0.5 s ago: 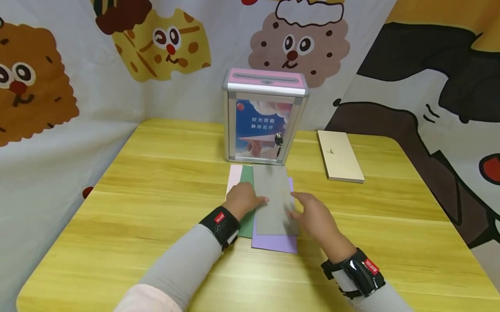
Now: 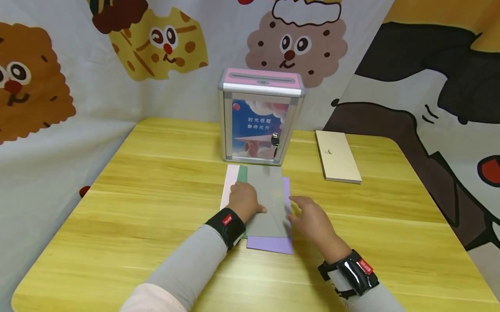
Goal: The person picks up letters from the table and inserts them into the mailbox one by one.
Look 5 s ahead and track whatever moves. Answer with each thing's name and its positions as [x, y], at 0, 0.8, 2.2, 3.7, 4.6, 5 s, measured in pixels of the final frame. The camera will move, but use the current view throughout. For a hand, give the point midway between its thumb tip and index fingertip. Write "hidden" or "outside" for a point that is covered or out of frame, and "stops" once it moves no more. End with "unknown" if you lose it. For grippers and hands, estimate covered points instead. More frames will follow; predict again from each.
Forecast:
gray envelope: [266, 200] [267, 199] [255, 138] [270, 52] [268, 64] [267, 65]
left hand: [258, 203] [254, 204] [229, 159] [248, 56] [247, 55] [247, 45]
right hand: [292, 209] [300, 205] [280, 164] [292, 63] [292, 80] [289, 81]

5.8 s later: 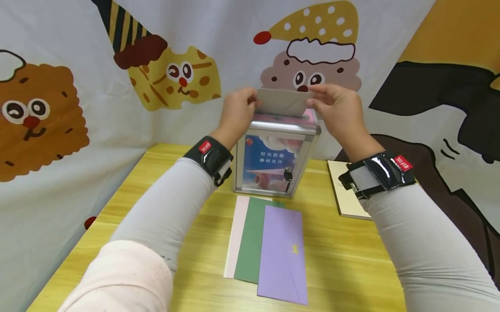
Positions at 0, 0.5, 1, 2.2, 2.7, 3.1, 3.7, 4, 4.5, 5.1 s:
left hand: [262, 103] [263, 106] [268, 94] [265, 116] [264, 113] [247, 102] [256, 215] [268, 237] [274, 245] [276, 248]
right hand: [311, 95] [308, 96] [305, 97] [299, 111] [303, 109] [327, 126] [320, 230] [313, 242] [311, 244] [324, 245]

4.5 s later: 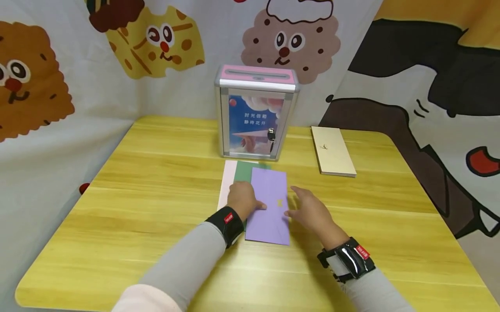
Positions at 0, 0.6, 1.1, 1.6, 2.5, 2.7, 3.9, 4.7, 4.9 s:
purple envelope: [268, 205] [270, 205] [267, 207] [260, 201] [263, 86] [265, 59] [260, 60] [259, 64] [259, 64]
left hand: [259, 204] [261, 206] [254, 205] [245, 200] [233, 103] [235, 76] [241, 55] [243, 64] [244, 67]
right hand: [292, 200] [304, 200] [310, 199] [297, 193] [287, 116] [290, 89] [287, 72] [285, 55] [283, 52]

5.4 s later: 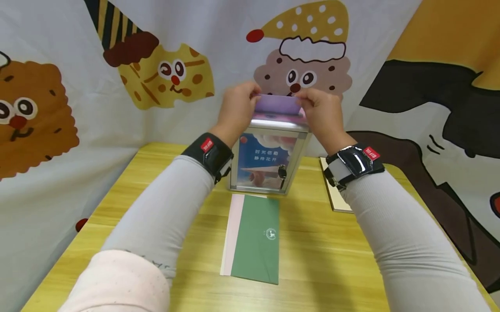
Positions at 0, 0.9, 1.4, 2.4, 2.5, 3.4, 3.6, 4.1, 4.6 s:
left hand: [263, 93] [257, 119] [254, 122] [230, 196] [238, 209] [251, 235] [250, 233] [243, 234] [241, 235]
right hand: [300, 97] [294, 109] [293, 110] [304, 201] [301, 212] [295, 233] [297, 233] [303, 234] [302, 234]

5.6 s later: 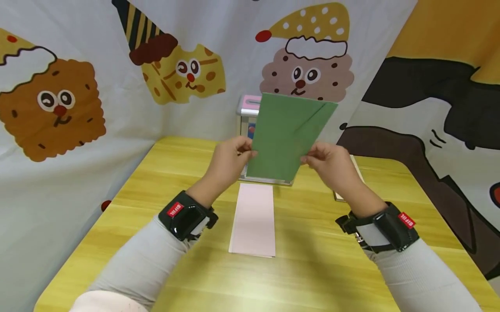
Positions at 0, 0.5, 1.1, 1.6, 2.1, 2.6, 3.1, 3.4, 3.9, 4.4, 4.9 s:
green envelope: [284, 140] [294, 92] [289, 80] [283, 89] [280, 92] [283, 93] [280, 96] [280, 95] [279, 101] [280, 104] hidden
left hand: [257, 153] [267, 97] [266, 87] [266, 84] [265, 81] [265, 92] [263, 98] [265, 92] [262, 93] [262, 114] [259, 114]
right hand: [308, 160] [314, 96] [311, 92] [311, 99] [304, 105] [306, 93] [306, 86] [306, 85] [304, 97] [300, 104] [301, 105]

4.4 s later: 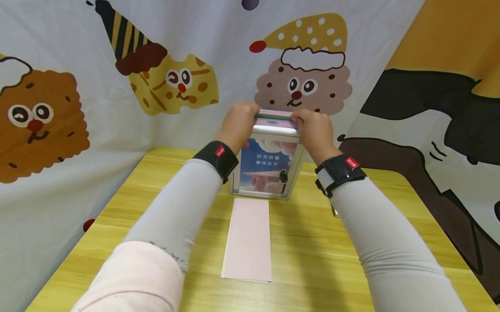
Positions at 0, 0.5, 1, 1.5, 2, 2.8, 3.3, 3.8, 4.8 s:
pink envelope: [248, 238] [248, 238] [248, 238] [248, 238] [248, 238] [247, 236] [245, 237] [241, 238] [290, 111]
left hand: [256, 126] [254, 126] [255, 123] [242, 169] [241, 232] [237, 232] [232, 237] [226, 233] [257, 118]
right hand: [297, 116] [297, 117] [298, 117] [307, 155] [296, 217] [301, 221] [304, 223] [291, 222] [311, 125]

